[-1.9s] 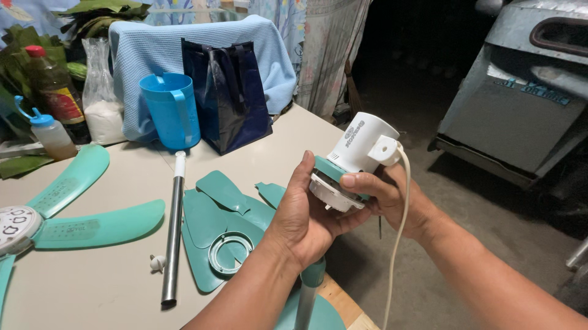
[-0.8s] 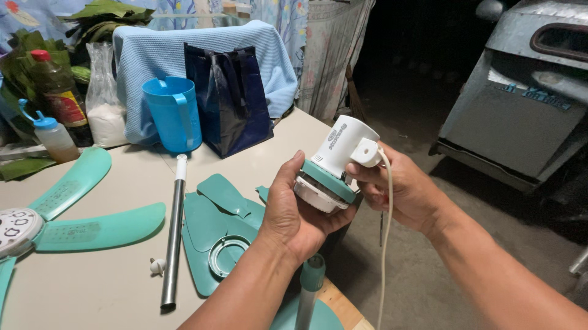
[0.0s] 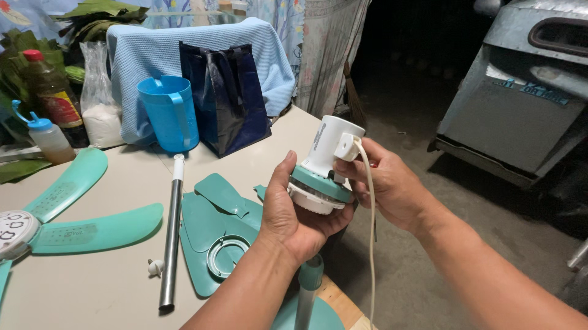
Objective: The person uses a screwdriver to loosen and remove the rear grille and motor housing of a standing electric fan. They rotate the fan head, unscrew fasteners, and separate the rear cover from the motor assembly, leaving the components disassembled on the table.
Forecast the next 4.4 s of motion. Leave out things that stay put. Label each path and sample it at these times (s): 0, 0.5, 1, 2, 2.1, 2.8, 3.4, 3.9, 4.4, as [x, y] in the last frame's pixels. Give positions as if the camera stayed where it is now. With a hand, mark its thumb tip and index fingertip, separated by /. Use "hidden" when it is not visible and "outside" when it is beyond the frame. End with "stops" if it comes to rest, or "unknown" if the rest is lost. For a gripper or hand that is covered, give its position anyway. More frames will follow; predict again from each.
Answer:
white and teal fan motor head with cord: [328, 167] [332, 160] [332, 155] [319, 162] [316, 162] [321, 165] [320, 165] [319, 163] [315, 160]
red-handled screwdriver: hidden hidden [377, 222] [383, 224] [377, 199] [395, 190] [391, 181] [382, 154] [386, 164]
left hand: [288, 154]/[327, 164] [295, 142]/[324, 158] [281, 136]/[327, 152] [278, 145]/[320, 155] [278, 155]/[317, 160] [293, 161]/[344, 168] [295, 166]/[342, 163] [295, 163]/[342, 157] [277, 157]/[323, 147]
right hand: [339, 163]/[333, 151] [343, 155]/[338, 149] [340, 176]/[335, 157] [328, 205]/[327, 147] [338, 199]/[328, 143] [352, 138]/[344, 132] [345, 136]/[342, 129] [334, 158]/[342, 128] [338, 173]/[343, 123]

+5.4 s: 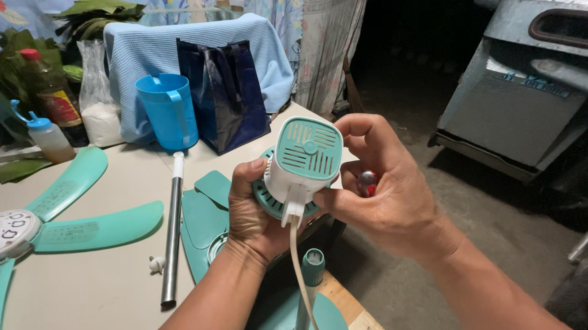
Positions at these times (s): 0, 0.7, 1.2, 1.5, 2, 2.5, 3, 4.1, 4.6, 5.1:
white and teal fan motor head with cord: [300, 170] [299, 178] [307, 174] [303, 175] [310, 174] [315, 189] [331, 194] [332, 191] [333, 189] [338, 191]
red-handled screwdriver: [368, 184] [349, 184] [366, 192] [365, 193] [377, 181] [396, 240] [386, 256] [380, 240] [385, 239] [371, 250]
left hand: [258, 160]/[309, 146] [273, 176]/[319, 165] [265, 159]/[314, 155] [263, 168]/[316, 158] [273, 163]/[306, 150] [279, 166]/[303, 177] [300, 161]/[320, 182] [299, 158]/[333, 185] [309, 155]/[337, 182] [325, 156]/[336, 183]
right hand: [319, 195]/[330, 139] [303, 200]/[315, 138] [310, 208]/[333, 142] [311, 208]/[327, 141] [345, 191]/[339, 138] [337, 177]/[352, 169] [361, 172]/[354, 195] [370, 176]/[359, 198] [374, 172]/[364, 192] [372, 183]/[364, 192]

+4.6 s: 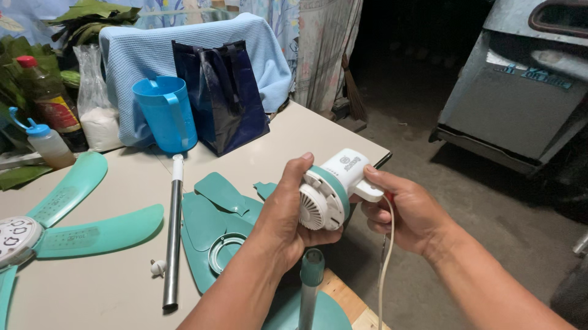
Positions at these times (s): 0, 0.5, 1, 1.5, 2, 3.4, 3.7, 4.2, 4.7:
white and teal fan motor head with cord: [332, 189] [337, 190] [324, 191] [320, 196] [323, 184] [314, 169] [322, 174] [325, 195] [328, 202]
red-handled screwdriver: [385, 238] [372, 249] [393, 234] [397, 227] [393, 229] [366, 194] [390, 256] [390, 253] [371, 238]
left hand: [306, 155]/[335, 182] [321, 156]/[334, 183] [287, 158]/[323, 182] [280, 178]/[330, 199] [286, 158]/[329, 177] [273, 164]/[308, 167] [291, 152]/[321, 168] [300, 165]/[341, 176] [293, 171]/[336, 181]
right hand: [372, 171]/[363, 191] [371, 181]/[363, 191] [365, 171]/[358, 186] [360, 171]/[355, 188] [366, 159]/[354, 173] [319, 199]/[336, 192] [339, 176]/[342, 199] [359, 169]/[344, 200] [349, 172]/[352, 189]

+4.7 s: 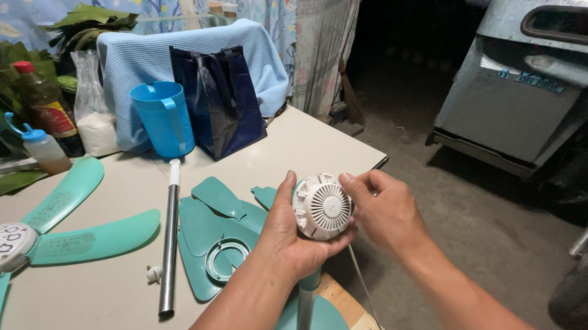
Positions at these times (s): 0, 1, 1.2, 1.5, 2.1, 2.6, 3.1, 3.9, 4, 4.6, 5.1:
white and teal fan motor head with cord: [322, 205] [283, 173] [279, 171] [268, 174] [227, 206] [215, 214] [215, 212] [221, 212] [222, 213] [229, 213] [232, 211]
red-handled screwdriver: [365, 240] [331, 213] [330, 210] [316, 200] hidden hidden hidden [241, 206] [245, 207] [264, 203] [287, 238]
left hand: [288, 175]/[331, 184] [270, 147]/[294, 165] [282, 149]/[288, 164] [274, 158]/[282, 171] [203, 189]/[233, 190] [184, 206]/[224, 201] [193, 214]/[219, 203] [196, 203]/[217, 199] [200, 207]/[221, 202] [211, 204]/[228, 206] [227, 205]/[226, 201]
right hand: [342, 175]/[346, 191] [296, 214]/[315, 186] [293, 212]/[315, 185] [282, 206]/[303, 178] [225, 224]/[238, 187] [214, 226]/[220, 192] [216, 222]/[218, 189] [226, 226]/[232, 190] [230, 224]/[237, 191] [248, 220]/[251, 199] [254, 223]/[250, 201]

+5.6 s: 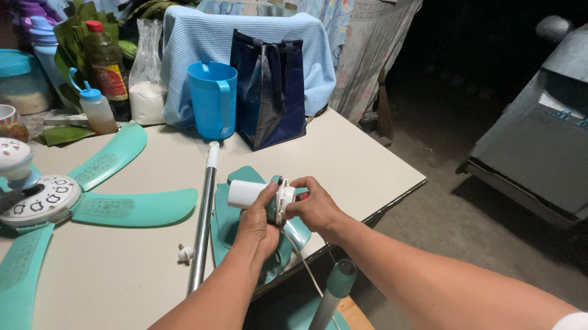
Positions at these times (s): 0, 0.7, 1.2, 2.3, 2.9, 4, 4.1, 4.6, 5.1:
white and teal fan motor head with cord: [265, 198] [261, 196] [265, 196] [279, 197] stops
red-handled screwdriver: [304, 197] [296, 196] [300, 198] [317, 198] [316, 205] [314, 225] [316, 224] [322, 218] [314, 221]
left hand: [272, 185]/[271, 184] [245, 178]/[260, 188] [244, 172]/[270, 183] [263, 173]/[289, 183] [269, 177]/[281, 181] [260, 183]/[270, 178] [260, 182]/[270, 178] [264, 178]/[275, 175] [259, 180]/[279, 178]
right hand: [287, 215]/[291, 188] [273, 218]/[283, 185] [276, 217]/[289, 184] [293, 211]/[303, 185] [290, 220]/[304, 185] [292, 232]/[306, 196] [289, 230]/[307, 193] [291, 226]/[315, 193] [294, 228]/[301, 189]

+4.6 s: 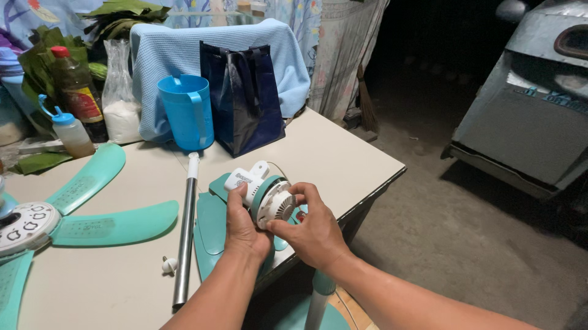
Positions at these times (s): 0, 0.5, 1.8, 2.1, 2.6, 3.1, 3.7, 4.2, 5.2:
white and teal fan motor head with cord: [263, 196] [263, 199] [272, 192] [271, 193] [262, 195] [257, 202] [265, 209] [265, 210] [269, 215]
red-handled screwdriver: [301, 216] [292, 220] [305, 212] [302, 214] [294, 223] [294, 229] [315, 179] [304, 187] [296, 200]
left hand: [242, 183]/[254, 180] [238, 187]/[259, 182] [259, 174]/[272, 174] [247, 176]/[265, 173] [235, 181]/[258, 177] [230, 191]/[257, 184] [240, 193]/[269, 186] [240, 191]/[273, 186] [243, 187]/[279, 193]
right hand: [270, 227]/[293, 193] [274, 229]/[277, 190] [280, 220]/[300, 181] [280, 223]/[292, 185] [278, 235]/[280, 197] [280, 235]/[271, 205] [290, 174]/[290, 177] [279, 188]/[280, 185] [272, 206]/[273, 190]

